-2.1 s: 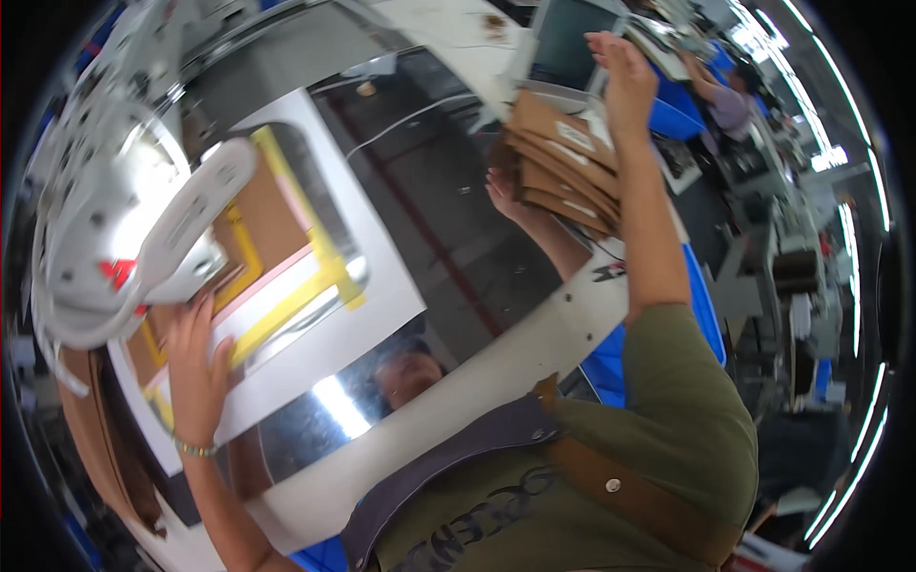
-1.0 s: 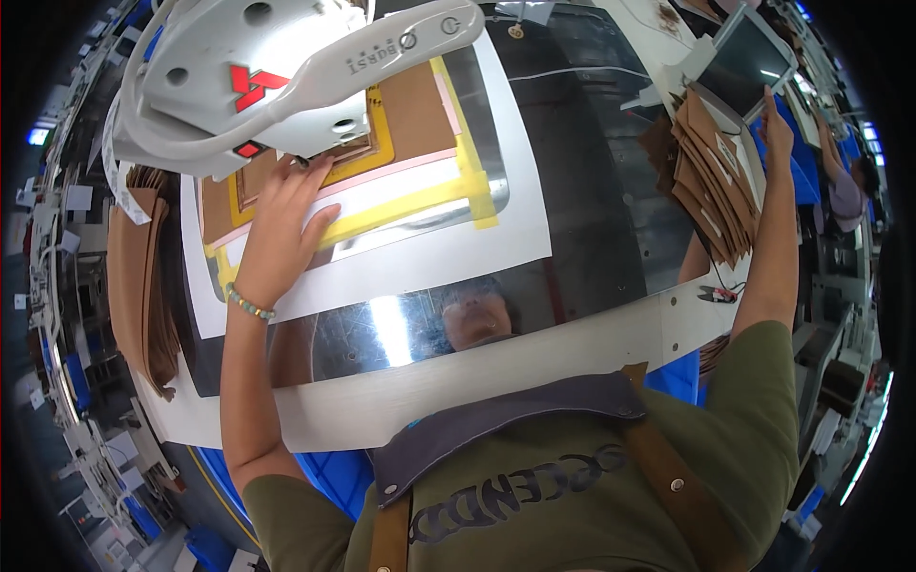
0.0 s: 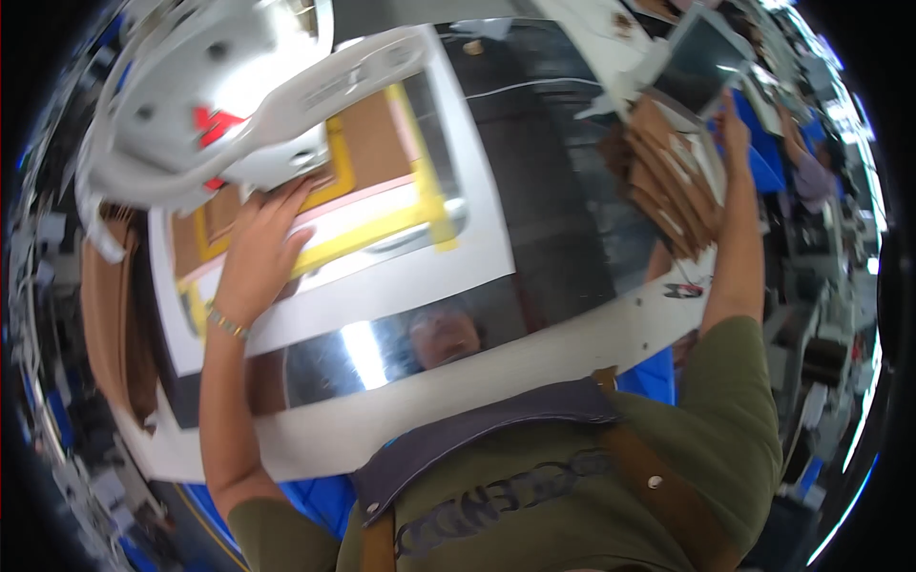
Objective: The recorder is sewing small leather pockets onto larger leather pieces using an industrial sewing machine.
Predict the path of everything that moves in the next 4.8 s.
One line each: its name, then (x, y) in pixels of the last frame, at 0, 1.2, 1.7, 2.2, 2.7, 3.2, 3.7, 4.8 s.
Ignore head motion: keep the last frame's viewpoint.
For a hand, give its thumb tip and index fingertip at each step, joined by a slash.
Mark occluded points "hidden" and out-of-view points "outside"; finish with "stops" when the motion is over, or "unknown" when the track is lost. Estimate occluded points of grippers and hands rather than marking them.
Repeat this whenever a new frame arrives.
large brown leather panel with labeled pocket: (286, 179) (284, 175) (282, 180) (282, 176) (289, 176) (287, 177) (314, 156) (403, 123)
left hand: (302, 234)/(302, 185) (302, 227)/(301, 183) (311, 228)/(313, 182) (311, 227)/(313, 182) (308, 226)/(309, 186) (294, 238)/(294, 197) (218, 269)/(212, 235) (280, 213)/(273, 181)
right hand: (723, 92)/(712, 120) (660, 101)/(652, 114) (374, 147)/(342, 141) (376, 133)/(354, 130) (420, 108)/(401, 103) (420, 111)/(404, 107) (463, 162)/(447, 145) (521, 144)/(520, 110)

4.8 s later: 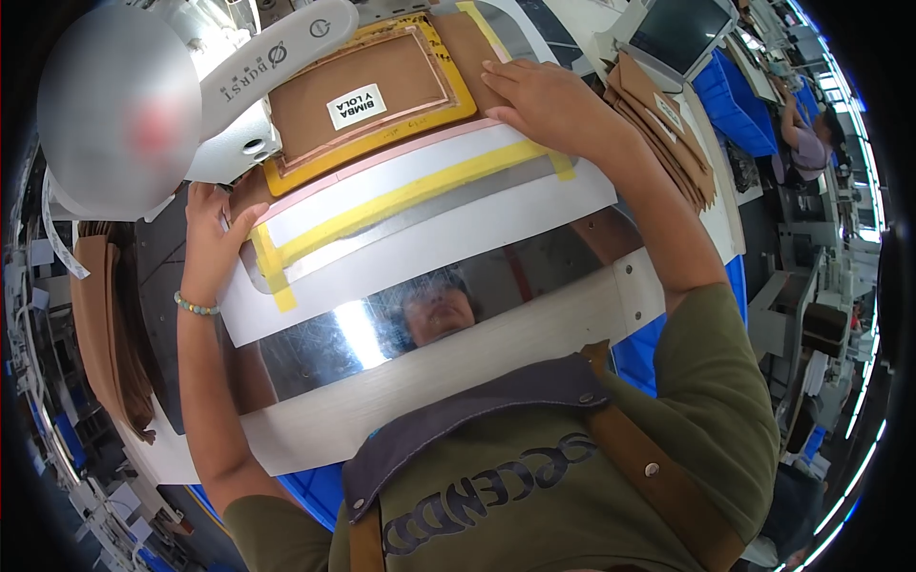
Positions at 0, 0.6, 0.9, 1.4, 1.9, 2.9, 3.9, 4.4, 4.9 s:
large brown leather panel with labeled pocket: (366, 100) (338, 204) (353, 291) (357, 295) (355, 297) (355, 304) (355, 304) (351, 311) (351, 311)
red-handled thread snips: (681, 255) (681, 255) (681, 255) (681, 255) (673, 248) (461, 323) (433, 329) (609, 212) (617, 250)
left hand: (251, 206)/(242, 175) (273, 346)/(263, 335) (289, 386)/(264, 338) (387, 335)/(392, 295) (395, 317)/(395, 307) (411, 316)/(404, 316) (426, 327)/(419, 332) (361, 473)/(361, 468) (381, 448)/(383, 419)
right hand: (494, 111)/(490, 76) (508, 153)/(506, 145) (480, 265)/(460, 246) (481, 271)/(450, 254) (678, 257)/(677, 240) (455, 322)/(463, 298) (447, 321)/(456, 318) (591, 204)/(606, 189) (471, 310)/(450, 281)

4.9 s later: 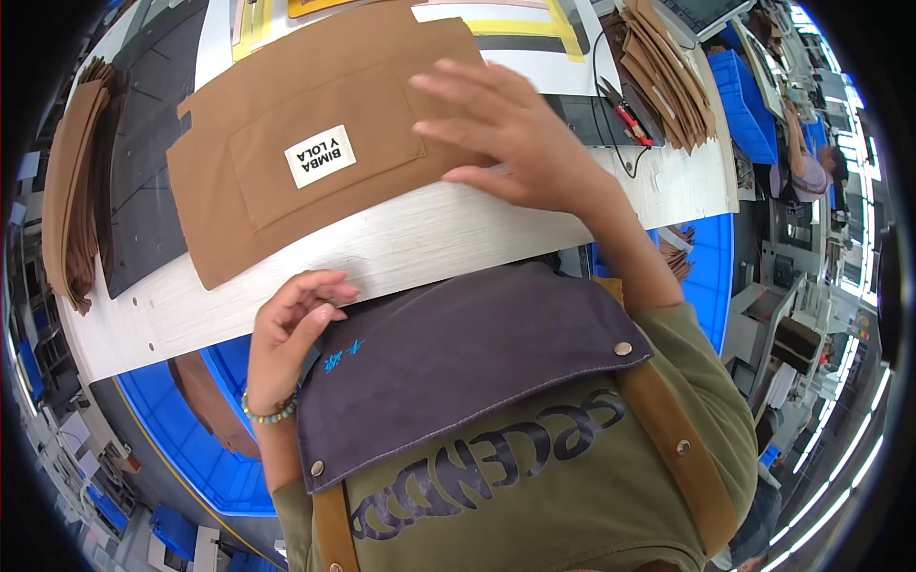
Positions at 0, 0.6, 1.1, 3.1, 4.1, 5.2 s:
large brown leather panel with labeled pocket: (329, 134) (329, 137) (327, 137) (206, 367) hidden hidden
left hand: (329, 314)/(338, 278) (351, 291)/(359, 261) (360, 285)/(385, 240) (203, 394)/(199, 392) (292, 132)/(320, 122) (276, 114)/(298, 107)
right hand: (463, 157)/(448, 116) (448, 164)/(444, 142) (445, 174)/(434, 146) unknown

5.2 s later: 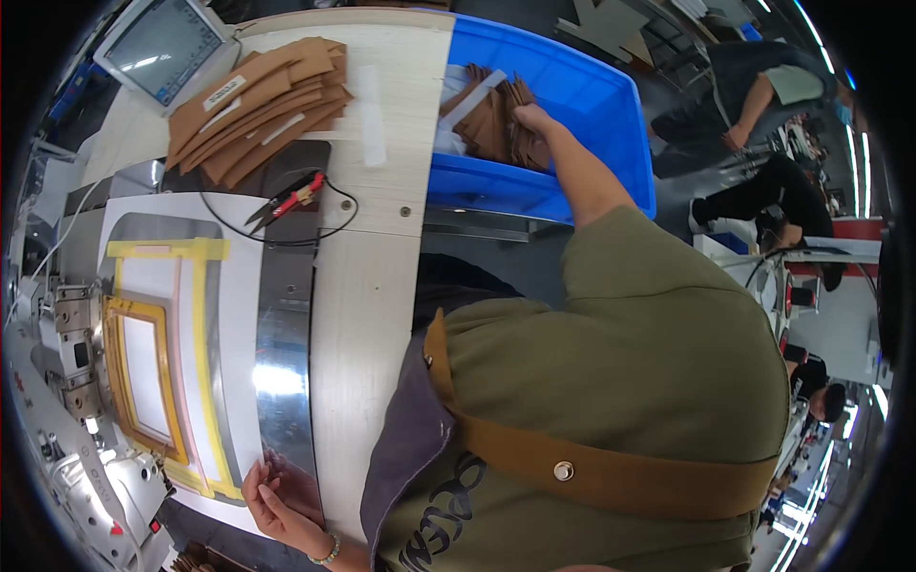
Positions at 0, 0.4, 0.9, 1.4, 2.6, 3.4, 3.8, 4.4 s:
bunch of small brown leather pockets: (524, 122) (523, 117) (589, 103) (265, 27) (252, 79) (243, 81) stops
left hand: (256, 486)/(254, 466) (258, 486)/(254, 466) (261, 487)/(258, 464) (275, 478)/(271, 462) (286, 477)/(281, 461) (292, 477)/(284, 461) (292, 479)/(286, 462) (284, 481)/(277, 463)
right hand: (507, 115)/(508, 121) (511, 122)/(518, 118) (597, 103)/(588, 101) (322, 20)/(305, 13) (288, 103)/(230, 81) (235, 39)/(262, 10) (228, 40)/(261, 10) (498, 42)/(516, 46)

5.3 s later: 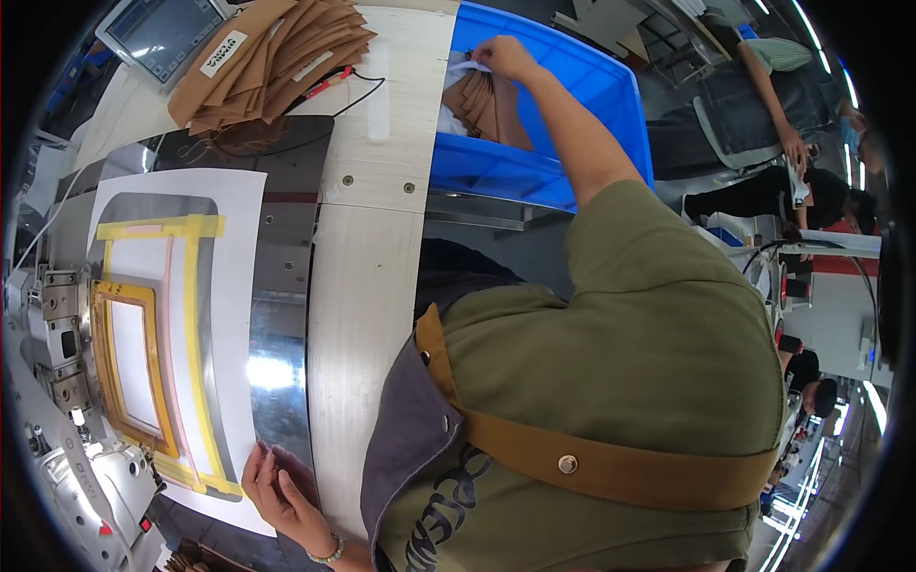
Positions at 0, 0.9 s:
right hand: (482, 56)/(475, 56) (474, 83)/(482, 89)

